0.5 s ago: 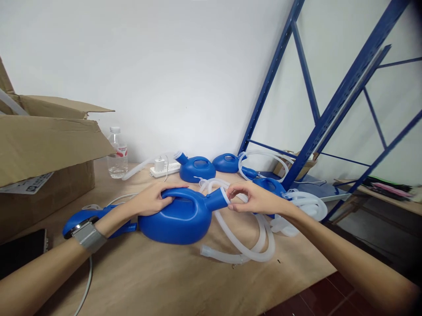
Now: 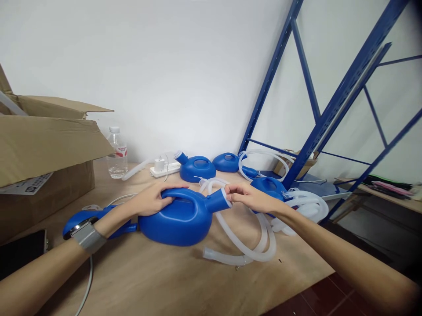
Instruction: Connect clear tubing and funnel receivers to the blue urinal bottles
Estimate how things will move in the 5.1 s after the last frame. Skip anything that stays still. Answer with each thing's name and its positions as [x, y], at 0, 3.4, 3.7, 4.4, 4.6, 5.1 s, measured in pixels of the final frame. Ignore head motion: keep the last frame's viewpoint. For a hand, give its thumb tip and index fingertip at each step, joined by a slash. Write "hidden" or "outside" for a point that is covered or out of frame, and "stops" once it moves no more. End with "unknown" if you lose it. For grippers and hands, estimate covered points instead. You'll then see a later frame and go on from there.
blue urinal bottle: [176, 218] [184, 194] stops
blue funnel receiver: [90, 222] [161, 199] [162, 204] [165, 216] [166, 219] [165, 220]
white rim ring: [226, 197] hidden [181, 188] [191, 208] [192, 211] [188, 214]
left hand: [175, 196]/[189, 186] [160, 204]/[146, 183] unknown

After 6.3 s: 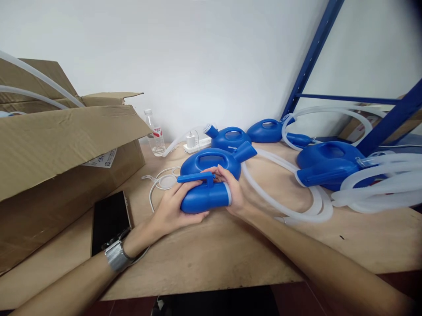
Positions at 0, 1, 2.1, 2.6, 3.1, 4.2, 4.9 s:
blue urinal bottle: [211, 166] [211, 166] [211, 166] [211, 166] [211, 166] [211, 166] [203, 182]
blue funnel receiver: [204, 196] [188, 175] [152, 168] [152, 168] [154, 169] [156, 168] [152, 167]
white rim ring: [228, 193] [210, 170] [168, 166] [169, 164] [169, 166] [170, 166] [170, 160]
white rim ring: hidden hidden hidden [173, 152] [260, 146] [244, 152] [245, 156]
left hand: [207, 211]/[202, 183] [193, 187]/[182, 162] [158, 169]/[147, 162] [158, 168]/[149, 162] [160, 168]/[150, 164] [164, 168]/[149, 163] [183, 199]/[179, 159]
right hand: [216, 161]/[203, 173] [196, 197]/[206, 153] [174, 181]/[173, 179] [178, 160]/[169, 155] [262, 138]/[256, 136] [234, 147]/[233, 148] [231, 151]/[230, 149]

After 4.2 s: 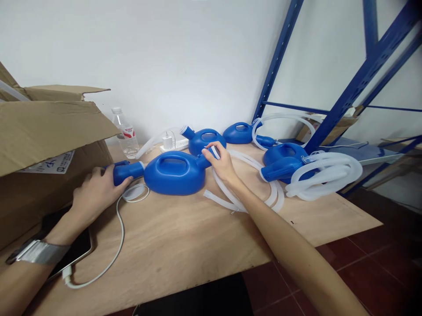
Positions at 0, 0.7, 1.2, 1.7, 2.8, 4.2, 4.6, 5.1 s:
blue urinal bottle: [175, 173] [169, 184] [168, 185] [169, 184] stops
blue funnel receiver: [125, 172] [117, 171] stops
left hand: [134, 172]/[117, 167] [155, 203]/[150, 161] [155, 204]/[151, 162] [156, 204]/[150, 162] [157, 203]/[151, 162] stops
right hand: [205, 148]/[206, 149] [201, 152]/[202, 151] [196, 161]/[198, 151] [196, 159]/[198, 154] [197, 148]/[185, 155] [197, 144]/[189, 137] [195, 147]/[187, 158] [195, 145]/[186, 154]

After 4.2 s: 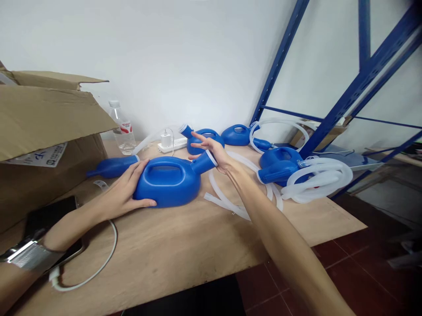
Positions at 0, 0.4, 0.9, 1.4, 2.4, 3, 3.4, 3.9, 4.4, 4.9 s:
blue urinal bottle: [169, 182] [169, 181] [170, 180] [184, 172] [184, 177] [185, 179] [185, 177] [188, 175] [181, 186] [181, 186]
blue funnel receiver: [115, 167] [115, 167] [115, 167] [115, 167] [115, 167] [115, 167] [128, 164] [127, 162] [196, 155] [225, 148]
white rim ring: [138, 159] [138, 159] [138, 159] [138, 159] hidden hidden [139, 162] [141, 159] [218, 136] [221, 118]
white rim ring: [212, 158] [211, 158] [211, 157] [215, 169] [175, 182] [180, 185] [179, 184] [182, 179] [167, 184] [167, 184]
translucent cap with strap: hidden hidden hidden [128, 198] [140, 173] [167, 171] [128, 149] [134, 147] [144, 143] [160, 136]
left hand: [155, 200]/[150, 158] [155, 200]/[149, 158] [156, 198]/[149, 157] [140, 187]/[138, 177] [148, 180]/[146, 162] [179, 181]/[145, 183] [133, 149]/[129, 145] [133, 164]/[131, 152] [204, 179]/[202, 125] [168, 144]/[172, 118]
right hand: [198, 143]/[189, 135] [196, 146]/[187, 156] [195, 144]/[186, 152] [206, 182]/[201, 164] [178, 195]/[175, 164] [180, 197]/[176, 167] [180, 195]/[176, 167] [183, 196]/[180, 163] [195, 199]/[194, 143] [240, 156]/[223, 125]

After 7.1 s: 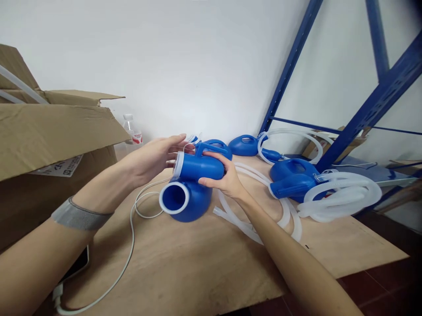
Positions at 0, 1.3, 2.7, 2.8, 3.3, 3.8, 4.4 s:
blue funnel receiver: [202, 167] [203, 169] [213, 172] [214, 172] [218, 171] [216, 172] [186, 139]
white rim ring: [181, 166] [188, 175] [195, 184] [196, 184] [199, 185] [197, 186] [163, 145]
translucent cap with strap: [177, 166] [184, 176] [191, 185] [192, 185] [195, 186] [193, 187] [158, 145]
left hand: [191, 131]/[191, 147] [206, 154]/[198, 161] [203, 159]/[205, 160] [204, 159]/[205, 161] [207, 157]/[209, 159] [205, 157]/[209, 160] [182, 145]/[172, 118]
right hand: [196, 181]/[199, 154] [207, 157]/[199, 156] [207, 161]/[210, 166] [208, 161]/[211, 165] [212, 161]/[215, 166] [210, 160]/[211, 166] [231, 150]/[224, 142]

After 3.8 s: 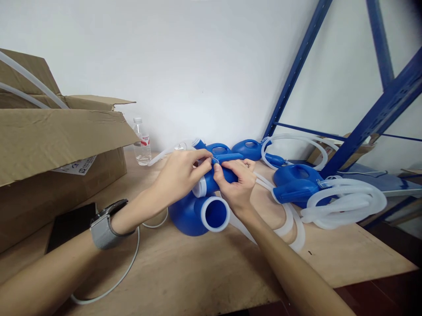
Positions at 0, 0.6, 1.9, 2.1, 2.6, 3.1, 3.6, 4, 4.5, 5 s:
blue urinal bottle: [194, 212] [194, 212] [193, 205] [195, 185] stops
blue funnel receiver: [220, 175] [193, 143] [182, 178] [162, 170] [159, 175] [160, 179] [162, 182] [164, 185] [172, 183] [172, 183]
white rim ring: [202, 187] [172, 147] [158, 194] [144, 180] [143, 182] [145, 182] [150, 186] [153, 192] [153, 195] [154, 200]
white rim ring: [215, 214] [215, 214] [207, 205] [197, 185] stops
translucent cap with strap: [198, 188] [169, 147] [155, 197] [142, 182] [139, 183] [142, 183] [147, 186] [150, 194] [151, 197] [152, 202]
clear tubing with connector cap: [276, 227] [276, 227] [276, 227] [276, 227] [257, 216] [254, 214] [246, 214] [239, 223] [256, 229] [246, 230]
left hand: [210, 159]/[214, 163] [189, 148]/[180, 123] [169, 178]/[167, 171] [151, 169]/[146, 166] [153, 173]/[142, 168] [159, 181]/[146, 169] [161, 187]/[152, 173] [162, 197]/[158, 177] [174, 167]/[180, 155] [195, 143]/[203, 143]
right hand: [215, 163]/[216, 168] [235, 154]/[228, 146] [215, 224]/[193, 172] [199, 203]/[201, 162] [229, 173]/[230, 159] [227, 170]/[227, 165] [215, 157]/[213, 140] [219, 152]/[212, 128] [212, 152]/[203, 144] [207, 154]/[201, 145]

